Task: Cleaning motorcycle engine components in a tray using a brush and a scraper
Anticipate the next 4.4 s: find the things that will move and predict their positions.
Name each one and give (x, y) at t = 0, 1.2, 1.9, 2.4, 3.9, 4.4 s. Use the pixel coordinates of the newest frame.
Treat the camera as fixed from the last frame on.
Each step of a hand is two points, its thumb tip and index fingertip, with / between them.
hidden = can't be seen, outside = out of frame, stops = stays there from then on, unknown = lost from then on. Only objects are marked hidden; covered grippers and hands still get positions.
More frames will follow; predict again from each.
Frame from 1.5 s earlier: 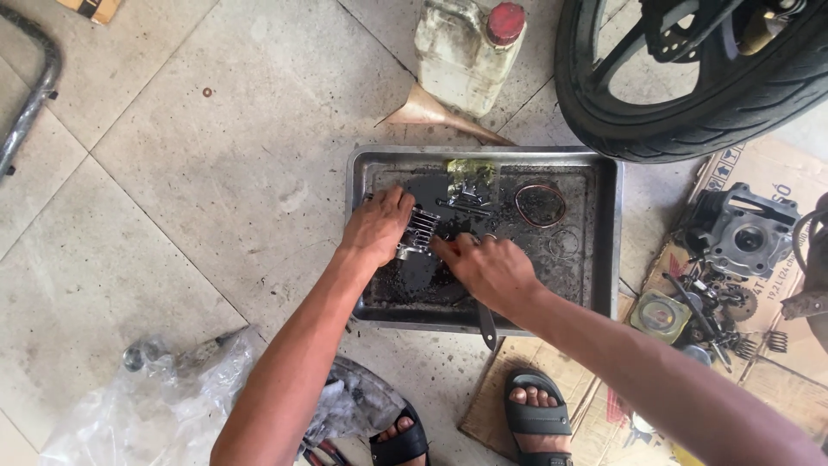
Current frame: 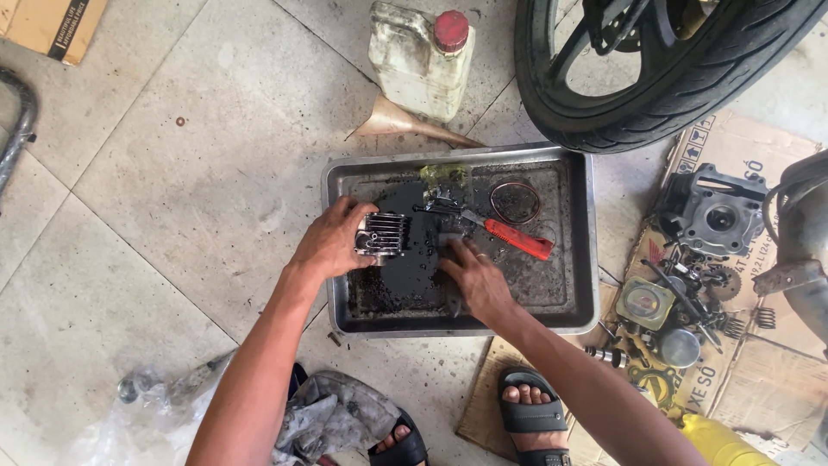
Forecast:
finned metal engine cylinder: (382, 236) (389, 238) hidden hidden (368, 237) (355, 236)
dark-handled paintbrush: (453, 259) (432, 239) hidden hidden (406, 218) (431, 234)
left hand: (366, 264)/(371, 212) (383, 256)/(385, 203) (493, 180)/(491, 162) unknown
right hand: (450, 276)/(438, 268) (419, 250)/(408, 240) unknown

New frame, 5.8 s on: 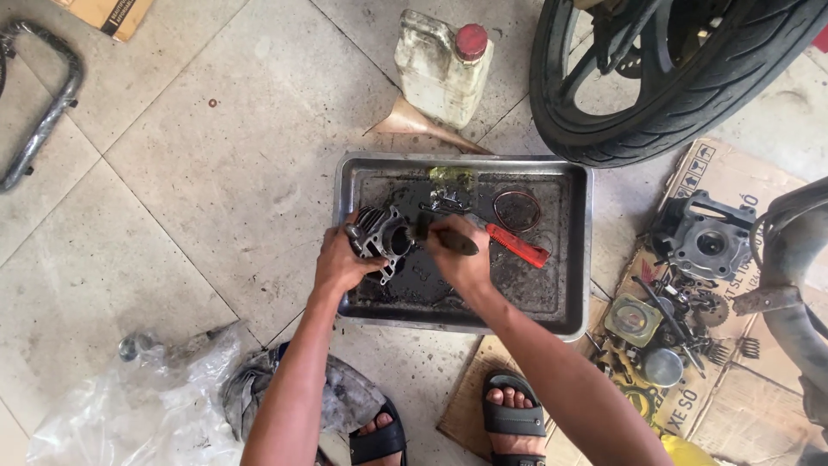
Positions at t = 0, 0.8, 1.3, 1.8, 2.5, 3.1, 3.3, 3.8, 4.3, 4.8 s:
finned metal engine cylinder: (382, 239) (384, 232) (380, 235) (381, 231) (372, 222) (379, 225) (389, 227) (392, 238) (388, 230) (396, 231)
dark-handled paintbrush: (446, 238) (410, 259) (417, 289) (449, 259) (441, 246) (452, 235) (457, 217) (451, 259) (446, 235) (447, 237)
left hand: (390, 264)/(359, 209) (386, 277)/(366, 217) (373, 278)/(364, 218) (377, 275)/(364, 209) (384, 263)/(354, 203) (367, 270)/(374, 206) (373, 267)/(382, 198) (396, 234)/(359, 205) (392, 238)/(370, 199) (395, 246)/(385, 207)
right hand: (429, 240)/(426, 234) (397, 264)/(388, 257) (400, 292)/(396, 286) (439, 260)/(438, 253) (419, 248)/(422, 244) (436, 238)/(438, 233) (439, 225)/(443, 218) (448, 262)/(441, 253) (430, 244)/(429, 237) (432, 242)/(427, 236)

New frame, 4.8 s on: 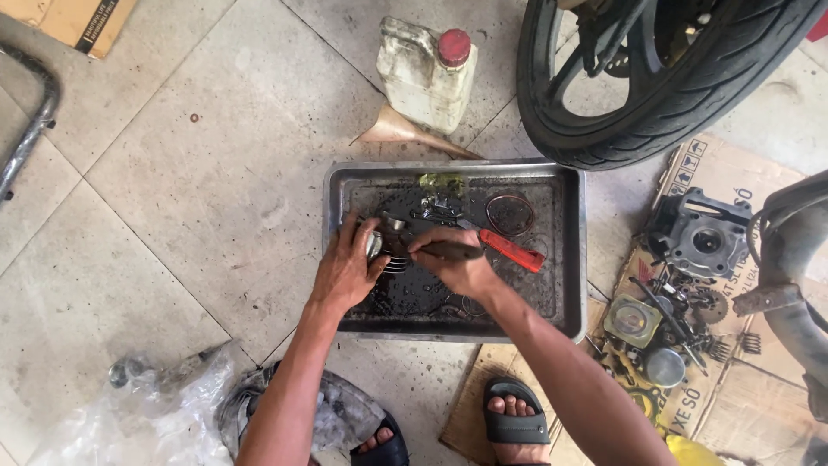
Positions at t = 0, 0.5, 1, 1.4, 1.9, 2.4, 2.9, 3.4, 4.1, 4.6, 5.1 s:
finned metal engine cylinder: (386, 245) (384, 248) (386, 241) (386, 251) (380, 243) (377, 248) (367, 258) (378, 260) (387, 266) stops
dark-handled paintbrush: (436, 249) (455, 246) (418, 269) (446, 268) (460, 261) (442, 263) (435, 268) (441, 287) (459, 308) stops
red-handled scraper knife: (503, 247) (503, 247) (503, 247) (503, 247) (503, 247) (503, 247) (503, 247) (503, 247) (498, 244) (467, 281) (429, 298)
left hand: (385, 260)/(373, 221) (383, 274)/(364, 227) (380, 270)/(377, 224) (383, 268)/(386, 228) (381, 268)/(377, 228) (359, 276)/(380, 222) (372, 284)/(374, 240) (379, 288)/(386, 239) (372, 291)/(393, 240) (380, 289)/(379, 236) (412, 310)/(390, 244)
right hand: (421, 255)/(416, 249) (439, 258)/(439, 250) (403, 271)/(403, 265) (431, 266)/(427, 261) (450, 270)/(445, 262) (423, 266)/(424, 259) (418, 267)/(413, 267) (425, 293)/(418, 293) (492, 276)/(483, 261) (470, 303)/(464, 276) (455, 312)/(435, 297)

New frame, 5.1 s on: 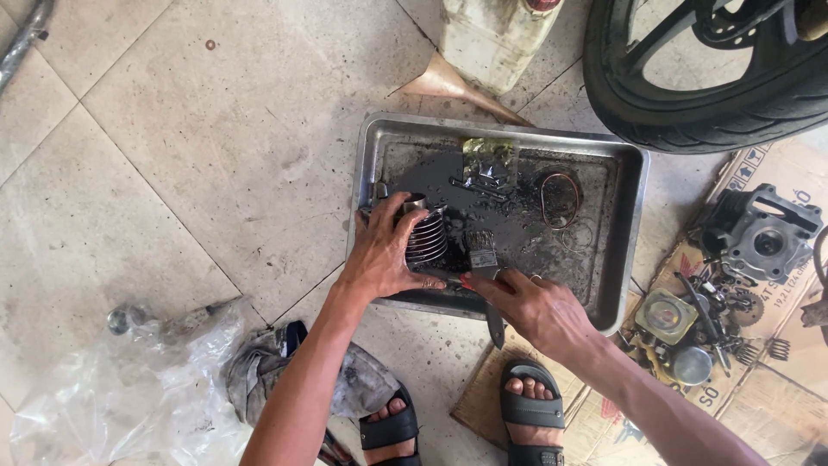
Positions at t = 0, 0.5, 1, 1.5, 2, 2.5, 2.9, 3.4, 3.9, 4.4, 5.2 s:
finned metal engine cylinder: (420, 234) (421, 234) (421, 232) (424, 233) (424, 234) (421, 232) (416, 232) (417, 232) (415, 231) (406, 223) (427, 215)
dark-handled paintbrush: (489, 287) (489, 287) (489, 287) (489, 287) (489, 287) (489, 287) (489, 287) (489, 287) (489, 287) (489, 287) (485, 249)
red-handled scraper knife: (468, 281) (460, 273) (457, 271) (468, 272) (468, 274) (468, 267) (488, 266) (492, 258) (533, 253) (532, 229) (602, 236)
left hand: (442, 288)/(425, 213) (451, 278)/(426, 214) (452, 275)/(426, 214) (420, 264)/(420, 206) (403, 259)/(414, 211) (403, 260)/(412, 212) (398, 260)/(407, 210) (397, 260)/(407, 212) (397, 259)/(407, 211) (402, 252)/(410, 194) (403, 248)/(412, 188)
right hand: (494, 297)/(472, 279) (487, 279)/(462, 266) (493, 279)/(464, 267) (494, 283)/(470, 266) (497, 278)/(469, 260) (502, 263)/(472, 253) (509, 264)/(482, 252) (501, 264)/(478, 251) (528, 256)/(506, 240) (511, 247)/(507, 221) (476, 264)/(471, 257)

